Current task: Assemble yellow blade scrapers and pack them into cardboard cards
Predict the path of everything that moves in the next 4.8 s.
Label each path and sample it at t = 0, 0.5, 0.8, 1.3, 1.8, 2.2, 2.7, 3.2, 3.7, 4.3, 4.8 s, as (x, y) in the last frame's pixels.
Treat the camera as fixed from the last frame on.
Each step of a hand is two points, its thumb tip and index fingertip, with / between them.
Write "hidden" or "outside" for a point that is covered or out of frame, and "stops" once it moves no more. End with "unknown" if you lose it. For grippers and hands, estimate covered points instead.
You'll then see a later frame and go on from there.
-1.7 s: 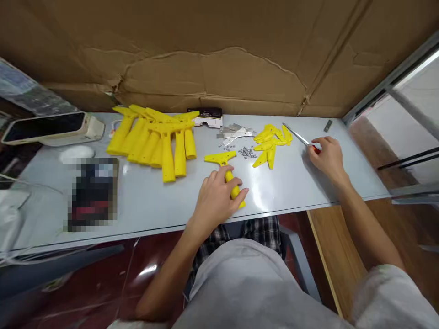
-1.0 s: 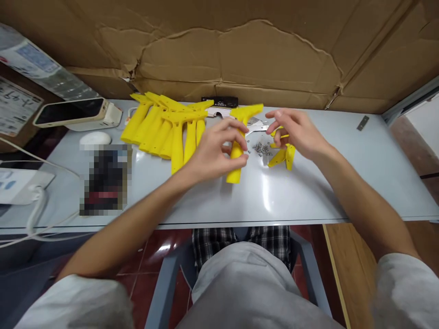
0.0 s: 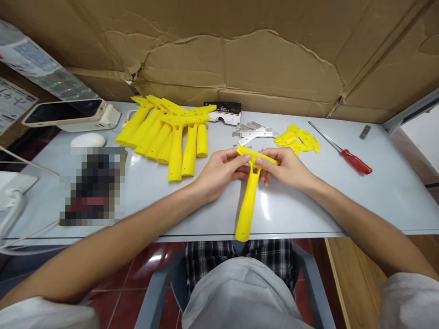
yellow scraper handle: (250, 194) (249, 197) (248, 200) (248, 199) (245, 195) (248, 189) (248, 197) (246, 190) (244, 189) (244, 187) (244, 196)
red-handled screwdriver: (344, 153) (344, 149) (323, 143) (321, 144) stops
metal scraper blade: hidden hidden hidden (255, 132) (255, 133) (259, 135) (248, 148) (252, 143) (248, 157) (255, 142) (279, 148)
left hand: (257, 156)/(256, 160) (258, 160)/(255, 163) (259, 161)/(257, 164) (260, 163)/(255, 165) (257, 158)/(253, 162) (252, 151)/(248, 155) (252, 156)/(248, 159) (247, 151)/(246, 153) (246, 149)/(245, 151) (244, 148)/(243, 152) (253, 158)/(251, 162)
right hand: (249, 162)/(251, 170) (340, 145)/(337, 142) (321, 141)/(315, 139) (274, 133)/(272, 125) (272, 138)/(272, 135) (273, 146)/(277, 143) (262, 161)/(264, 153) (268, 149)/(272, 145) (265, 156)/(263, 152) (267, 144)/(270, 141) (280, 132)/(287, 112)

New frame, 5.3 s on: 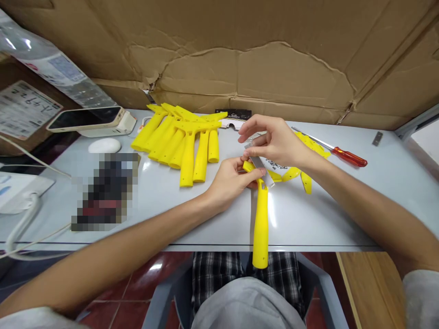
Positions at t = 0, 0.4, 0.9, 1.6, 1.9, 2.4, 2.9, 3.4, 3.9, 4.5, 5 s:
yellow scraper handle: (261, 215) (256, 212) (260, 213) (265, 211) (259, 212) (256, 211) (268, 207) (277, 206) (276, 207) (272, 204) (262, 202)
metal scraper blade: (261, 168) (258, 163) (260, 160) (263, 164) (262, 164) (263, 164) (267, 163) (267, 162) (268, 163) (266, 159) (266, 159)
left hand: (273, 169)/(261, 173) (271, 167)/(260, 170) (275, 171)/(266, 169) (273, 174)/(252, 147) (263, 165)/(251, 151) (258, 163)/(246, 152) (255, 160)/(245, 151) (254, 162)/(246, 153) (253, 162)/(245, 152) (261, 162)/(253, 150) (258, 159)/(249, 150)
right hand: (241, 154)/(238, 137) (264, 169)/(270, 158) (270, 171)/(270, 163) (277, 168)/(276, 166) (275, 173)/(274, 164) (273, 174)/(275, 163) (277, 167)/(279, 156) (277, 165)/(286, 154) (275, 168)/(281, 155) (275, 164)/(276, 160) (273, 167)/(280, 163)

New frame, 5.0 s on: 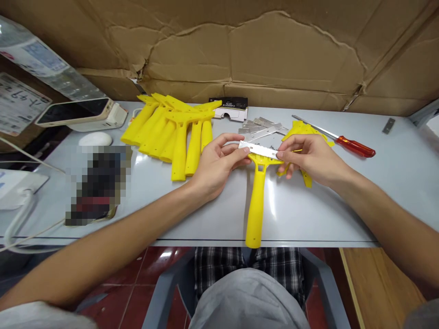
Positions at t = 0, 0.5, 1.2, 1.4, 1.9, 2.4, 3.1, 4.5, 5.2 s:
yellow scraper handle: (257, 196) (255, 195) (256, 197) (251, 203) (249, 201) (250, 198) (256, 198) (258, 203) (263, 202)
left hand: (252, 151)/(242, 140) (245, 148)/(238, 138) (248, 150)/(238, 141) (250, 155)/(241, 143) (249, 153)/(236, 140) (247, 152)/(235, 139) (246, 151)/(236, 141) (244, 153)/(233, 143) (248, 151)/(236, 140)
right hand: (267, 159)/(277, 155) (273, 149)/(280, 151) (275, 156)/(282, 164) (273, 165)/(275, 167) (263, 164)/(264, 155) (264, 160)/(264, 152) (267, 157)/(272, 149) stops

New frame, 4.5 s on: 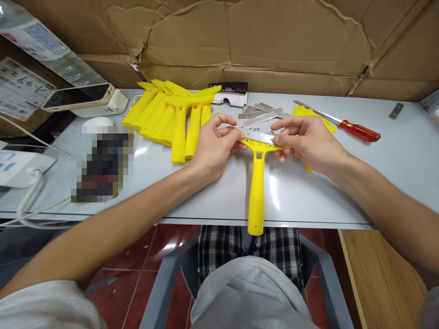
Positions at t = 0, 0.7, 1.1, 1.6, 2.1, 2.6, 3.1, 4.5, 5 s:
yellow scraper handle: (257, 185) (263, 185) (256, 184) (257, 182) (266, 176) (275, 171) (291, 145) (292, 149) (292, 151)
metal scraper blade: (259, 136) (262, 137) (261, 137) (261, 135) (264, 129) (267, 126) (291, 96) (287, 104) (285, 107)
yellow blade cover plate: (285, 153) (285, 153) (285, 153) (285, 153) (285, 153) (285, 153) (280, 155) (252, 129) (244, 146)
left hand: (244, 135)/(233, 124) (248, 132)/(236, 122) (249, 132)/(235, 121) (249, 129)/(234, 118) (247, 125)/(231, 115) (248, 128)/(238, 119) (274, 161)/(275, 157) (249, 119)/(255, 106) (250, 149)/(254, 133)
right hand: (268, 141)/(271, 130) (270, 140)/(272, 131) (271, 140)/(271, 136) (272, 140)/(271, 131) (276, 131)/(277, 126) (281, 127)/(283, 121) (310, 100)/(309, 98) (306, 109)/(310, 99) (304, 111)/(309, 101)

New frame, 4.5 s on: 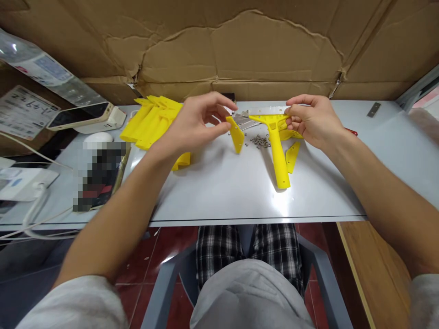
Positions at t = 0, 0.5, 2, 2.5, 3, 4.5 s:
yellow scraper handle: (277, 151) (277, 153) (275, 157) (275, 158) (273, 163) (266, 168)
metal scraper blade: (268, 111) (266, 113) (263, 118) (262, 118) (258, 123) (260, 123)
yellow blade cover plate: (236, 134) (231, 150) (231, 151) (226, 136) (229, 99) (255, 130)
left hand: (232, 126)/(237, 114) (236, 153)/(241, 138) (221, 157)/(226, 148) (221, 138)/(221, 137) (224, 107)/(227, 104) (244, 124)/(243, 125)
right hand: (285, 113)/(288, 105) (283, 115)/(287, 106) (275, 117)/(284, 111) (277, 118)/(284, 111) (273, 125)/(279, 115) (267, 128)/(273, 120)

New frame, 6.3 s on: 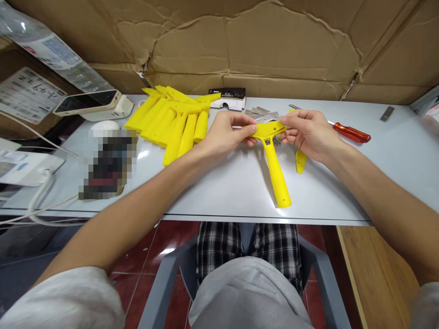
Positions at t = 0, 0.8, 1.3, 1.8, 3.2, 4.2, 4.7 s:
yellow scraper handle: (275, 168) (274, 166) (274, 167) (272, 168) (256, 169) (251, 168) (254, 174)
metal scraper blade: hidden (267, 118) (268, 119) (267, 122) (261, 121) (265, 125) (271, 131)
yellow blade cover plate: (268, 129) (265, 127) (268, 127) (267, 129) (261, 129) (263, 131) (269, 138)
left hand: (259, 129)/(258, 128) (251, 121)/(248, 118) (252, 126)/(247, 114) (258, 124)/(257, 127) (265, 133)/(264, 136) (264, 135)/(260, 138) (269, 143)/(267, 147)
right hand: (275, 119)/(283, 121) (279, 125)/(287, 116) (278, 121)/(282, 120) (277, 126)/(278, 123) (271, 130)/(275, 128) unknown

